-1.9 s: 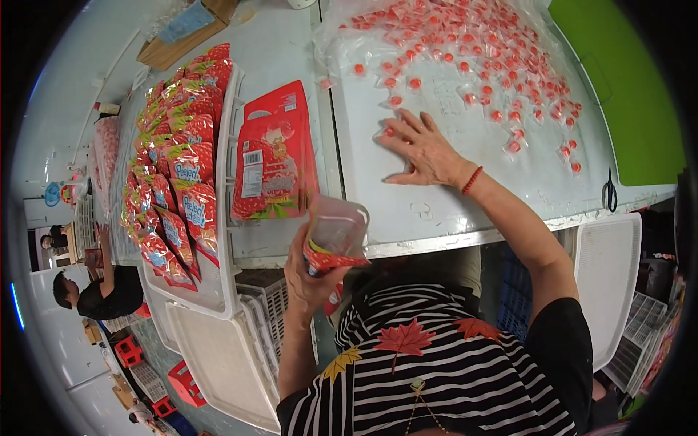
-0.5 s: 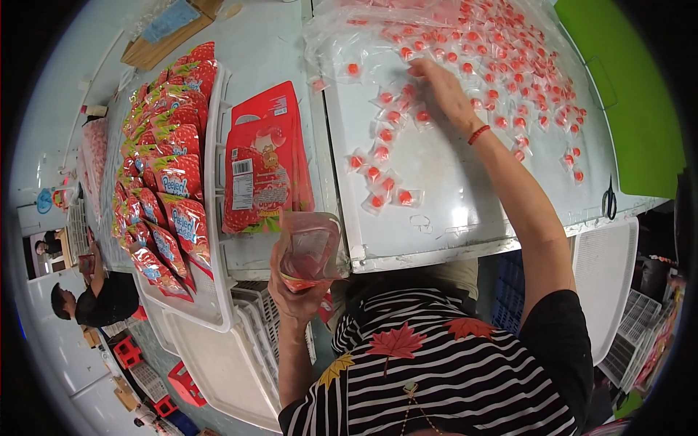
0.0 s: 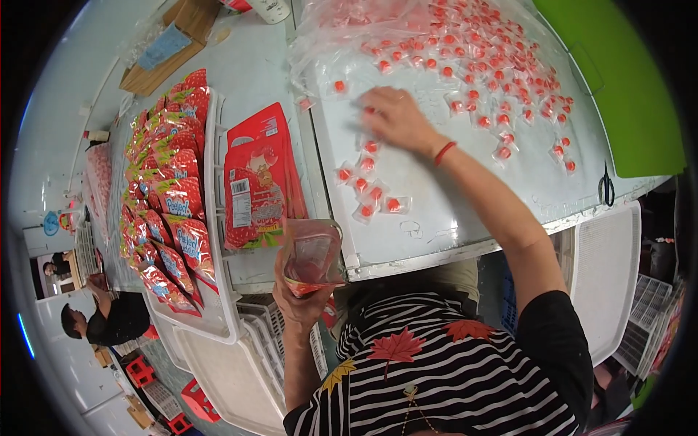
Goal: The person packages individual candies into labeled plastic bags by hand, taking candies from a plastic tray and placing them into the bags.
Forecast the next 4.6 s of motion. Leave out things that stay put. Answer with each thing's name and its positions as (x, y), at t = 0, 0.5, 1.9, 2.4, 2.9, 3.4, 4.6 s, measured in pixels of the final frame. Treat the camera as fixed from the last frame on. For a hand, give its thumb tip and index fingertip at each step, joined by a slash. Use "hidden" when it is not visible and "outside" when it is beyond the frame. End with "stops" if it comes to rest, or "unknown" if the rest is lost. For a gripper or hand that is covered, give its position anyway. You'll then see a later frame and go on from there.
red strawberry-print candy pouch: (312, 258) (299, 262) (302, 260) (308, 259) (307, 264) (309, 268) (343, 227)
bunch of wrapped red candies: hidden hidden (486, 160) (448, 159) (441, 172) (420, 176) (420, 158)
left hand: (334, 286)/(284, 249) (329, 282)/(288, 253) (333, 283)/(297, 256) (338, 281)/(294, 253) (336, 287)/(290, 255) (336, 289)/(285, 256) (357, 244)/(312, 213)
right hand: (370, 116)/(368, 101) (408, 135)/(416, 112) (540, 142)/(528, 121) (437, 186)/(436, 153) (469, 92)/(456, 84) (409, 215)/(410, 163) (409, 164)/(411, 158)

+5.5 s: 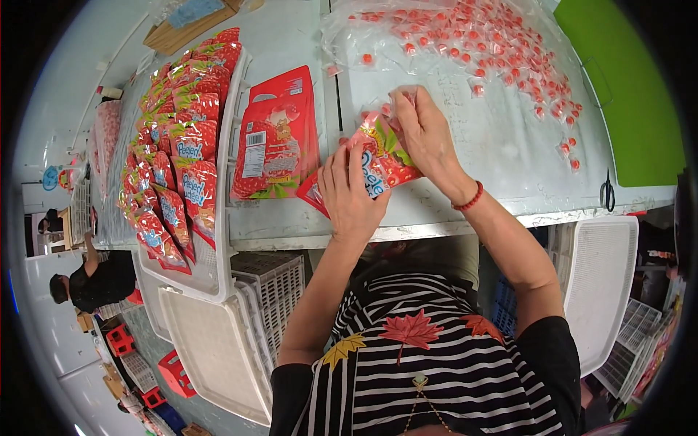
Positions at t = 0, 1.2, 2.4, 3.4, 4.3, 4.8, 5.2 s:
red strawberry-print candy pouch: (376, 163) (375, 153) (285, 191) (351, 147) (266, 192) (273, 199) (342, 161)
bunch of wrapped red candies: hidden hidden (361, 149) (359, 111) hidden hidden hidden
left hand: (385, 183)/(358, 144) (401, 171)/(341, 122) (328, 212)/(258, 187) (373, 170)/(316, 132) (316, 204)/(249, 193) (324, 213)/(256, 199) (373, 184)/(296, 154)
right hand: (400, 100)/(397, 105) (371, 120)/(372, 110) (359, 158)/(361, 144) (364, 85)/(355, 95) (355, 127)/(356, 113) (376, 163)/(380, 156) (342, 91)/(355, 99)

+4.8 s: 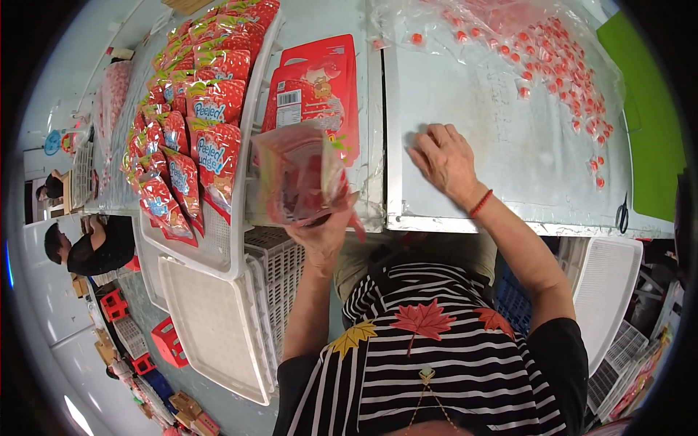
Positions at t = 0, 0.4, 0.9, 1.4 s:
red strawberry-print candy pouch: (303, 174) (388, 142) (356, 128) (389, 207)
left hand: (358, 195)/(284, 172) (414, 170)/(342, 128) (406, 153)/(338, 119) (327, 140)/(334, 118)
right hand: (413, 148)/(418, 141) (414, 68)/(422, 79) (362, 143)/(376, 131) (386, 210)/(399, 187)

